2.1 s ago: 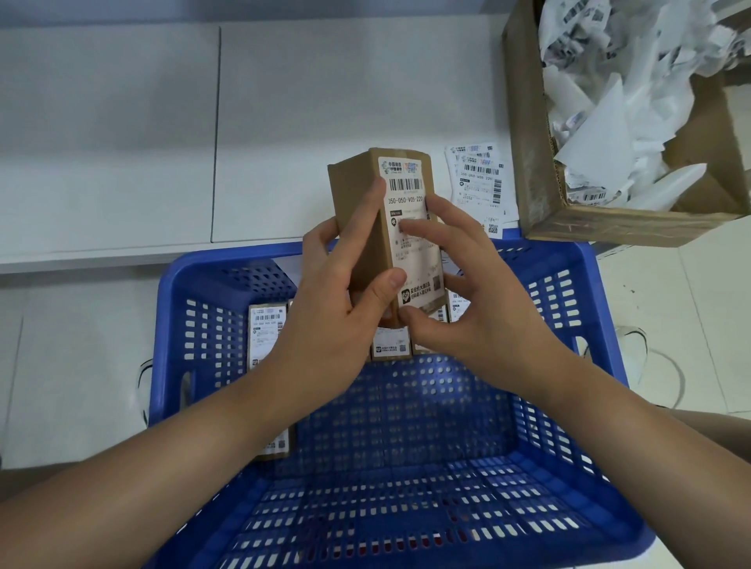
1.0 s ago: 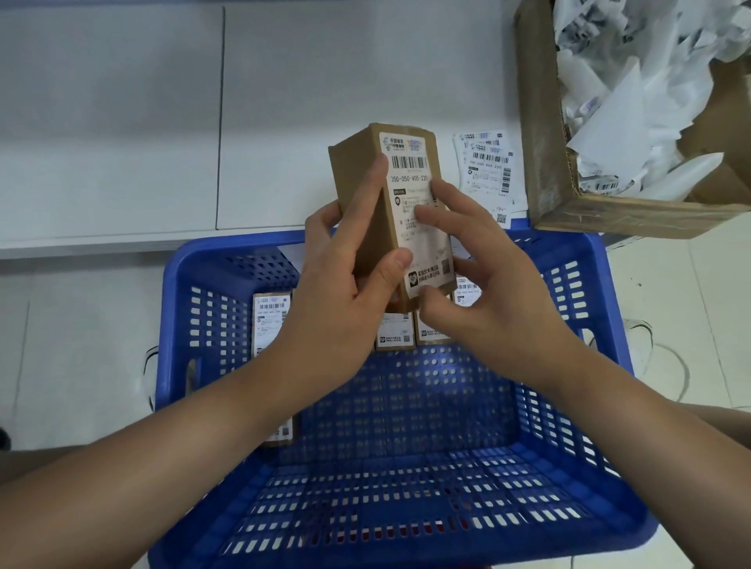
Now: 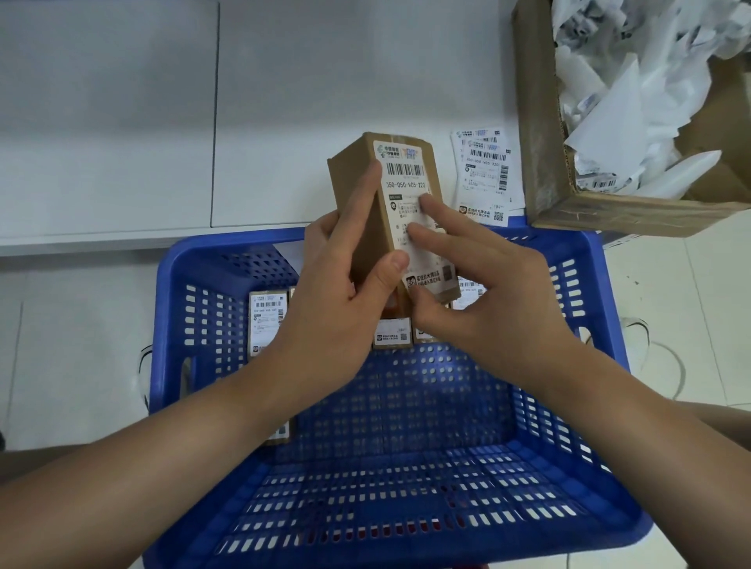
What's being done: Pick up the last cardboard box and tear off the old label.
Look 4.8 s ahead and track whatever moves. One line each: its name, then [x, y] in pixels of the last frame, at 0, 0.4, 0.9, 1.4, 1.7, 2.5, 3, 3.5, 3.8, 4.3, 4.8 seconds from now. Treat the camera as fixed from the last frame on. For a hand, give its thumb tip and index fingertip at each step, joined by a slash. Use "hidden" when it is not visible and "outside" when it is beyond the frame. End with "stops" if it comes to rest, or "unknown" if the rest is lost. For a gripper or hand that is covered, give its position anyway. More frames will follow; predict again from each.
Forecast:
small brown cardboard box: [392, 216] [374, 199] [395, 201] [401, 216] [395, 205] [398, 195] [399, 198] [417, 210] [410, 213] [407, 219] [410, 241]
old white shipping label: [413, 218] [394, 199] [416, 197] [419, 213] [411, 203] [420, 189] [421, 194] [444, 201] [435, 211] [435, 216] [442, 233]
left hand: [399, 247]/[373, 153] [384, 233]/[352, 139] [399, 238]/[365, 143] [402, 273]/[368, 169] [393, 260]/[358, 154] [393, 265]/[366, 153] [388, 265]/[365, 150] [420, 278]/[395, 167] [407, 277]/[390, 166] [409, 281]/[386, 174] [434, 300]/[393, 171]
right hand: [418, 280]/[415, 224] [408, 277]/[405, 262] [416, 274]/[420, 280] [430, 271]/[433, 278] [435, 260]/[427, 259] [421, 263]/[439, 261] [447, 245]/[458, 245] [426, 258]/[441, 239] [443, 233]/[455, 241] [444, 235]/[441, 226] [434, 243]/[442, 244]

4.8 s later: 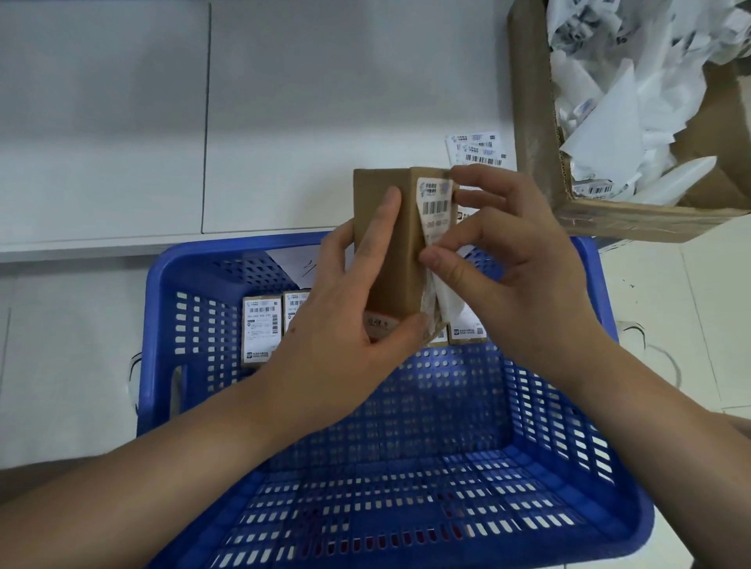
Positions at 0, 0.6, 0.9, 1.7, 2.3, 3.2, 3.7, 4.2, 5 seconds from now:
small brown cardboard box: [404, 252] [395, 254] [396, 261] [410, 274] [393, 253] [401, 254] [391, 244] [367, 220] [395, 243]
old white shipping label: [437, 243] [432, 249] [429, 257] [442, 275] [428, 255] [441, 250] [426, 242] [407, 216] [431, 238]
left hand: [428, 312]/[386, 181] [417, 279]/[346, 143] [421, 288]/[365, 154] [425, 296]/[376, 173] [422, 275]/[357, 146] [413, 273]/[357, 140] [401, 262]/[340, 137] [380, 243]/[312, 121] [416, 270]/[372, 149]
right hand: [428, 253]/[436, 254] [433, 243]/[437, 244] [423, 252]/[430, 238] [453, 228]/[460, 244] [435, 238]/[429, 224] [447, 253]/[457, 265] [455, 234]/[434, 238] [425, 274]/[445, 278] [440, 277]/[446, 228]

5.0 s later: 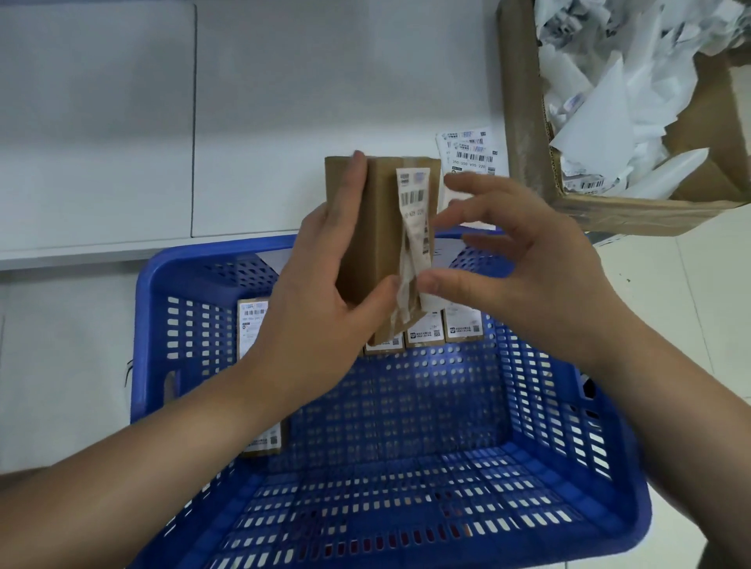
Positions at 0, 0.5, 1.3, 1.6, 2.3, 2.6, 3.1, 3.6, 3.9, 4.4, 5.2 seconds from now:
small brown cardboard box: [380, 244] [409, 258] [410, 249] [411, 246] [383, 229] [372, 213] [380, 221] [381, 239] [370, 245] [416, 244] [403, 260]
old white shipping label: [415, 238] [449, 257] [461, 246] [462, 243] [421, 220] [413, 205] [414, 212] [468, 227] [479, 214] [556, 170] [571, 150]
left hand: [403, 270]/[353, 149] [426, 275]/[369, 152] [421, 265]/[358, 131] [400, 255]/[346, 140] [391, 247]/[319, 138] [379, 233]/[312, 111] [387, 259]/[347, 132] [383, 266]/[354, 152] [383, 262]/[348, 153] [418, 263]/[366, 140] [405, 277]/[361, 162]
right hand: [425, 278]/[431, 227] [462, 216]/[466, 232] [488, 209]/[506, 231] [495, 203]/[515, 226] [396, 292]/[418, 262] [433, 260]/[447, 270] [449, 266]/[462, 281] [498, 256]/[509, 266] [518, 250]/[551, 268] [549, 224]/[558, 177] [576, 172]/[571, 176]

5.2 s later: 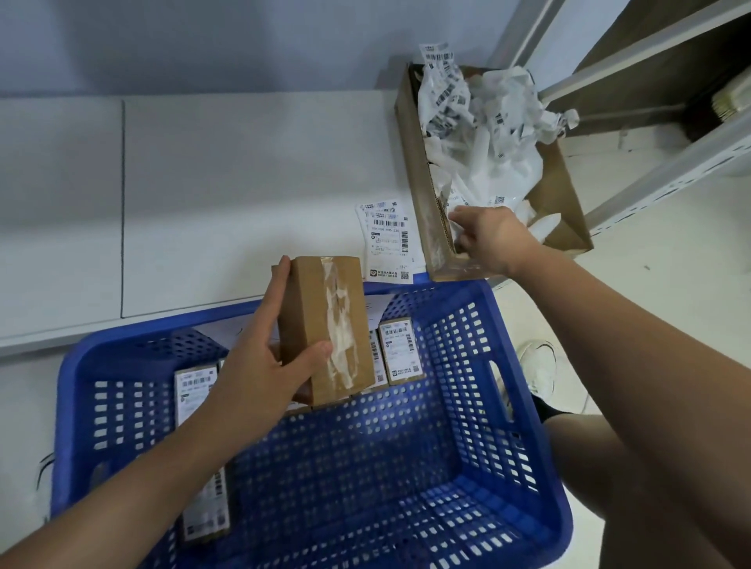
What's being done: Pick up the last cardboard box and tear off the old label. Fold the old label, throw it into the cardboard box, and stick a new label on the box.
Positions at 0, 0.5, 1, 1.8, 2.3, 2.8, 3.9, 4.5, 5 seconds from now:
small brown cardboard box: [326, 328] [317, 325] [283, 326] [260, 226] stops
old white shipping label: [461, 217] [461, 199] stops
new white shipping label: [388, 248] [388, 248] [388, 248] [388, 248] [388, 248] [396, 254] [308, 383] [312, 375] [311, 373]
left hand: [330, 342]/[282, 251] [320, 336]/[266, 248] [267, 320]/[236, 265] [243, 213]/[226, 207] [323, 229]/[316, 203] [377, 287]/[367, 263] [311, 393]/[321, 359] [304, 381]/[324, 389] [312, 384]/[327, 400]
right hand: [467, 234]/[465, 237] [468, 214]/[465, 206] [404, 328]/[386, 294] [393, 305]/[381, 282] [409, 301]/[399, 265] [411, 304]/[395, 269] [338, 387]/[336, 385] [352, 371]/[356, 372] [351, 366]/[355, 367]

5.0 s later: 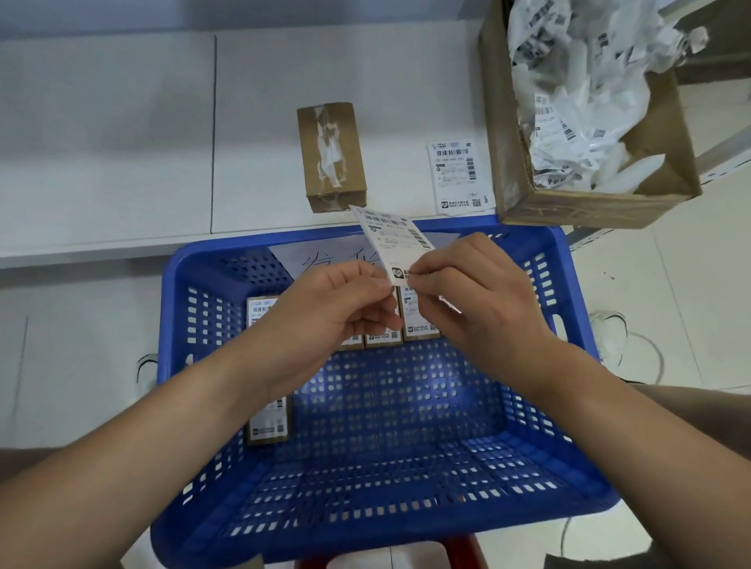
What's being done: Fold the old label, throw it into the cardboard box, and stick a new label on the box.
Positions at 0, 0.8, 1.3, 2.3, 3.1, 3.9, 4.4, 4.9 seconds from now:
new white shipping label: [393, 242] [394, 250] [372, 228] [407, 222] [412, 247] [473, 256] [512, 247] [500, 279]
translucent label backing paper: hidden hidden hidden hidden [372, 193] [403, 253] [387, 235] [432, 198]
left hand: [380, 286]/[395, 299] [380, 287]/[393, 294] [375, 290]/[382, 300] [401, 282]/[395, 275] [369, 249]/[366, 249] [360, 247]/[362, 248] [330, 241]/[333, 238] [372, 221]/[374, 216]
right hand: [420, 272]/[422, 276] [416, 272]/[417, 279] [396, 294]/[390, 270] [406, 284]/[399, 283] [455, 246]/[450, 249] [528, 258]/[520, 267] [585, 256]/[579, 268] [527, 276]/[531, 282]

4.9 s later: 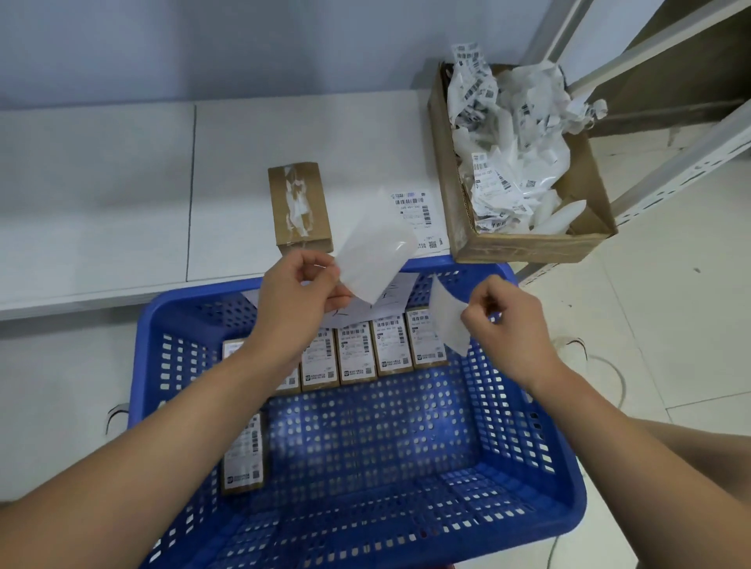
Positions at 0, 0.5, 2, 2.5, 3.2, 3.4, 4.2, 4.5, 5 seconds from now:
small brown cardboard box: [299, 209] [299, 209] [299, 209] [299, 209] [299, 209] [299, 209] [304, 204] [320, 198] [290, 242]
new white shipping label: [449, 314] [430, 343] [324, 307] [315, 281] [353, 288] [352, 283] [379, 263] [390, 261] [400, 269]
translucent label backing paper: [375, 250] [507, 172] [503, 177] stops
left hand: [332, 268]/[334, 264] [466, 181]/[472, 177] [323, 321]/[330, 329] [292, 291]/[293, 299] [325, 303]/[328, 306] [310, 303]/[324, 297] [328, 210]/[276, 212] [346, 214]/[293, 179] [254, 220]/[259, 209]
right hand: [471, 310]/[474, 316] [445, 338]/[456, 341] [350, 347]/[359, 355] [348, 332]/[337, 313] [378, 294]/[374, 283] [378, 288]/[372, 278] [401, 270]/[399, 261] [412, 265]/[412, 258] [422, 286]/[423, 276]

